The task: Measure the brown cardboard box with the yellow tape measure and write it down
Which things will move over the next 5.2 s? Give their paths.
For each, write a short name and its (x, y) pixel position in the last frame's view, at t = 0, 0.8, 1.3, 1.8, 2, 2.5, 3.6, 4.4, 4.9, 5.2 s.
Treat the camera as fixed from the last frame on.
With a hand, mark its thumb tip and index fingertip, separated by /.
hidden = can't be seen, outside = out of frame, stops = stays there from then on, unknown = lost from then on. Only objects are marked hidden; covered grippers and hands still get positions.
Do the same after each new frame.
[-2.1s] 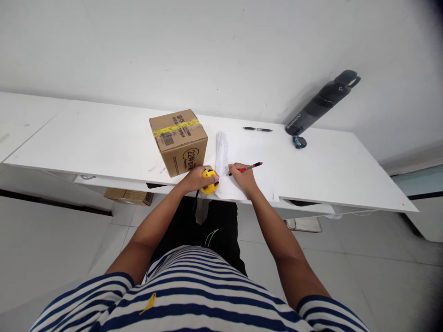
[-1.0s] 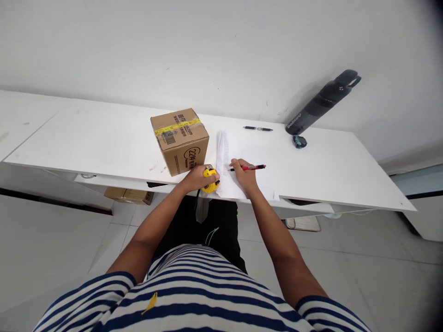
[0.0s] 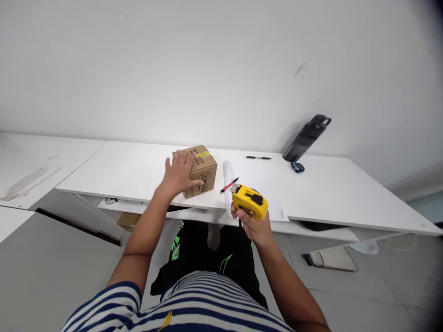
brown cardboard box: (198, 171) (191, 180) (191, 180) (191, 180) (191, 180) (191, 180) (192, 180) (192, 179) (198, 180) (197, 180)
yellow tape measure: (250, 202) (230, 198) (249, 206) (259, 181) (253, 160) (254, 155) (251, 158) (244, 157) (236, 159) (228, 160)
left hand: (205, 184)/(198, 158) (216, 193)/(201, 205) (204, 186)/(189, 197) (157, 154)/(150, 164) (160, 155)/(157, 164) (154, 153)/(172, 156) (165, 139)/(181, 159) (167, 138)/(180, 158) (172, 139)/(185, 159) (174, 139)/(185, 159)
right hand: (235, 215)/(243, 194) (216, 210)/(216, 195) (235, 219)/(235, 201) (246, 191)/(249, 185) (242, 171)/(246, 167) (246, 166)/(249, 162) (243, 169)/(246, 164) (237, 169)/(240, 164) (228, 170)/(229, 165) (221, 170)/(223, 166)

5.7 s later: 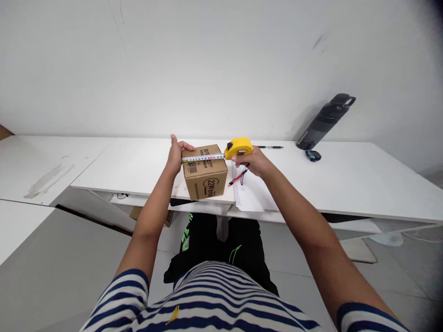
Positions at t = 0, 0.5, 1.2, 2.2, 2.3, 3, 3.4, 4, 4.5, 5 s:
brown cardboard box: (205, 172) (206, 179) (205, 179) (196, 182) (202, 183) (195, 179) (197, 179) stops
yellow tape measure: (238, 148) (242, 174) (237, 181) (259, 164) (253, 164) (225, 170) (222, 172) (235, 176) stops
left hand: (171, 132)/(189, 149) (182, 161)/(178, 155) (183, 166)/(182, 161) (165, 175)/(177, 175) (172, 174)/(178, 176) (180, 168)/(173, 160) (182, 169)/(181, 162) stops
right hand: (229, 161)/(231, 153) (227, 179)/(234, 172) (221, 185)/(232, 176) (245, 169)/(250, 169) (242, 171)/(245, 170) (213, 178)/(217, 169) (208, 181)/(213, 168) (225, 186)/(227, 179) (222, 183)/(224, 176) (226, 183)/(230, 170)

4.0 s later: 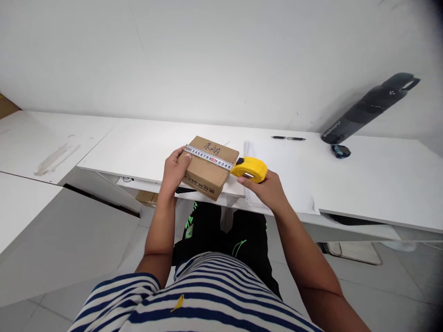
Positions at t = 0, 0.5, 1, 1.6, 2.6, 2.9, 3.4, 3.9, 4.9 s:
brown cardboard box: (208, 168) (208, 168) (208, 167) (206, 156) stops
yellow tape measure: (249, 169) (247, 168) (246, 168) (319, 176) (253, 202) stops
red pen: (262, 172) (262, 172) (262, 172) (262, 172) (292, 174) (285, 174) stops
left hand: (190, 154)/(188, 147) (190, 153)/(188, 147) (189, 153)/(186, 147) (211, 166)/(197, 153) (258, 212)/(259, 194) stops
right hand: (237, 179)/(240, 171) (235, 176)/(236, 167) (238, 176)/(244, 161) (334, 180)/(295, 179) (272, 161)/(261, 172) (259, 168)/(260, 181) (259, 171)/(262, 182) (262, 171)/(262, 182) (265, 171)/(269, 182)

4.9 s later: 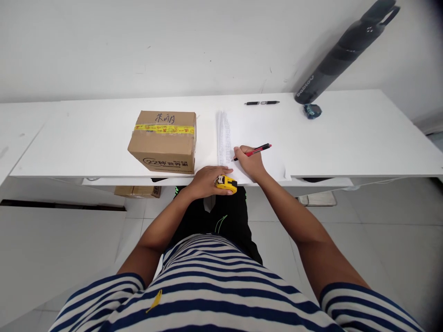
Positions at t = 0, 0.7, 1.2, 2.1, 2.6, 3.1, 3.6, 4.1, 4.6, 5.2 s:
yellow tape measure: (226, 184) (225, 184) (228, 181) (185, 199) (243, 149) (212, 125) (211, 145) (159, 163) (168, 162) (194, 144)
red pen: (253, 152) (234, 145) (219, 139) stops
left hand: (231, 195)/(232, 172) (231, 194)/(232, 173) (236, 195)/(231, 173) (165, 190)/(165, 190) (110, 136)/(99, 138) (146, 128)/(138, 135) (133, 115)/(133, 128) (185, 112)/(174, 121) (179, 105)/(170, 117) (173, 159)/(159, 131)
right hand: (235, 149)/(239, 160) (241, 144)/(243, 132) (238, 197)/(237, 164) (191, 203)/(178, 192) (239, 162)/(256, 127) (211, 137)/(215, 110) (204, 158)/(221, 119) (133, 177)/(155, 143) (149, 171)/(165, 140) (208, 151)/(200, 138)

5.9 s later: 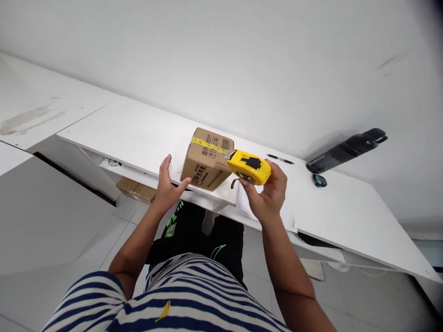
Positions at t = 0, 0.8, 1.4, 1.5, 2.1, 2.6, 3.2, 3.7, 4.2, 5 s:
brown cardboard box: (207, 160) (207, 156) (204, 153) (204, 153) (204, 153) (208, 156) (216, 147) (215, 140) stops
yellow tape measure: (249, 167) (262, 164) (211, 176) (209, 167) (207, 168) (238, 147) (251, 201) (232, 198) (243, 181) (241, 177)
red pen: (257, 170) (257, 170) (257, 170) (257, 170) (257, 170) (257, 170) (257, 170) (257, 170) (277, 160) (273, 190)
left hand: (189, 179)/(173, 157) (193, 120)/(176, 131) (203, 124)/(191, 129) (205, 126)/(193, 133) (205, 126)/(194, 138) (192, 123)/(191, 114) (219, 174)/(198, 159) (240, 195)/(230, 192) (249, 184)/(243, 177) (246, 177)/(241, 173)
right hand: (241, 183)/(267, 162) (259, 175)/(276, 153) (211, 182)/(220, 168) (204, 176)/(215, 161) (198, 174)/(210, 151) (234, 156)/(242, 135) (264, 197)/(246, 199) (254, 183)/(242, 176) (274, 168)/(270, 165) (252, 184)/(255, 194)

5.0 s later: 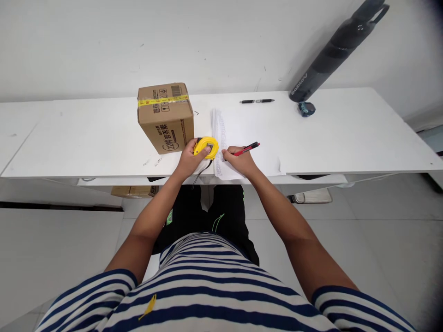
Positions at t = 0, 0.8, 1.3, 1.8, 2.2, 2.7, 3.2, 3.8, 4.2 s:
yellow tape measure: (206, 148) (208, 152) (208, 153) (209, 153) (210, 155) (211, 159) (209, 160) (220, 178) (219, 193)
red pen: (242, 150) (244, 151) (245, 152) (245, 151) (244, 151) (235, 143) (228, 135) (227, 144) (227, 144)
left hand: (210, 147)/(206, 143) (212, 148)/(198, 145) (206, 144)/(198, 147) (206, 144)/(199, 146) (212, 152)/(203, 148) (214, 159)/(212, 145) (210, 158)/(205, 152) (216, 183)/(214, 172) (168, 150)/(205, 174)
right hand: (221, 151)/(228, 160) (225, 150)/(232, 160) (225, 151)/(236, 159) (226, 150)/(235, 159) (225, 148)/(232, 159) (236, 143)/(243, 132) (232, 143)/(233, 134) (235, 171)/(227, 160) (212, 182)/(209, 170)

